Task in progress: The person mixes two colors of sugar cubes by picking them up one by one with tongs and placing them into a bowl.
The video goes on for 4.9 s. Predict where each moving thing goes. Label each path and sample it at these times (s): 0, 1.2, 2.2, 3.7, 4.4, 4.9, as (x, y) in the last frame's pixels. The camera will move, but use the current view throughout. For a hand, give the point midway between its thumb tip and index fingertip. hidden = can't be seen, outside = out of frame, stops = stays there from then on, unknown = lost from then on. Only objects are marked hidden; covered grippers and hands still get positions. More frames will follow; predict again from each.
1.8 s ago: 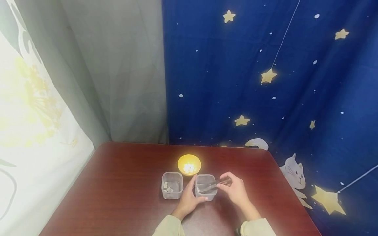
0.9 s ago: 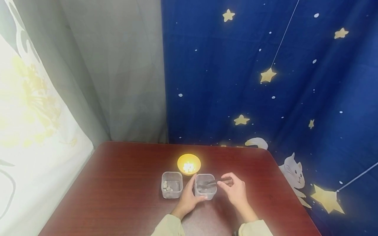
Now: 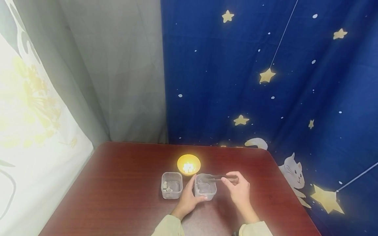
metal tongs: (217, 178) (220, 161) (218, 152) (218, 174) (218, 179) (216, 185)
right hand: (221, 178) (226, 163) (225, 153) (223, 174) (223, 178) (218, 181)

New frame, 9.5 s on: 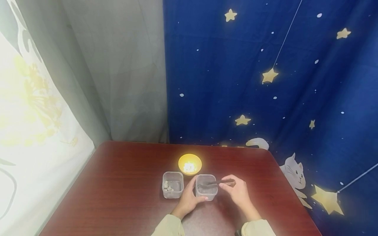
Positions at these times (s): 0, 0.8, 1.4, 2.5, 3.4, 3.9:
metal tongs: (216, 184) (220, 175) (221, 166) (217, 157) (214, 167) (213, 170)
right hand: (218, 184) (224, 177) (226, 168) (222, 160) (219, 169) (217, 173)

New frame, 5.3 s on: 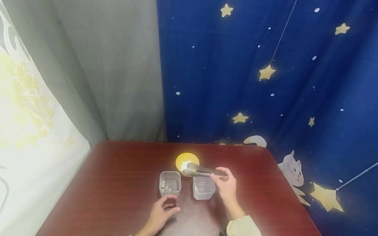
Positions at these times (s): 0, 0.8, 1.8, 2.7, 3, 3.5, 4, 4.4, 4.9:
metal tongs: (206, 172) (199, 178) (187, 179) (179, 183) (179, 183) (179, 183) (181, 181) (184, 177) (187, 172)
left hand: (175, 204) (156, 200) (157, 189) (161, 185) stops
right hand: (211, 173) (203, 178) (191, 179) (182, 182) (181, 181) (181, 182) (184, 181) (188, 178) (191, 174)

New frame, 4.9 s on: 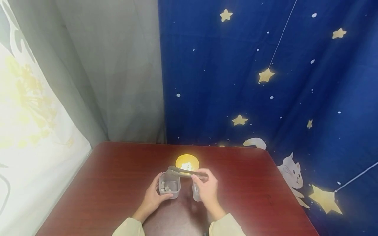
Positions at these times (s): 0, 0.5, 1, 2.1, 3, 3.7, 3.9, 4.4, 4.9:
metal tongs: (187, 173) (192, 168) (196, 163) (190, 170) (182, 181) (179, 184) (179, 184) (180, 183) (183, 179)
right hand: (191, 175) (197, 170) (201, 165) (194, 173) (184, 180) (181, 183) (181, 183) (181, 183) (185, 180)

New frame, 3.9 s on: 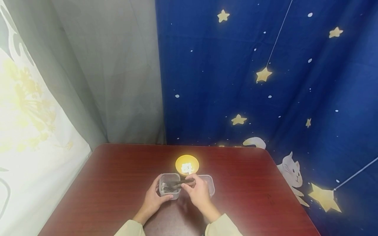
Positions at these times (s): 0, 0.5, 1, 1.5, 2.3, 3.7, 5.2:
metal tongs: (178, 184) (179, 183) (182, 179) (187, 173) (195, 165) (185, 177) (179, 181)
right hand: (180, 183) (180, 182) (185, 179) (190, 174) (198, 166) (187, 177) (181, 181)

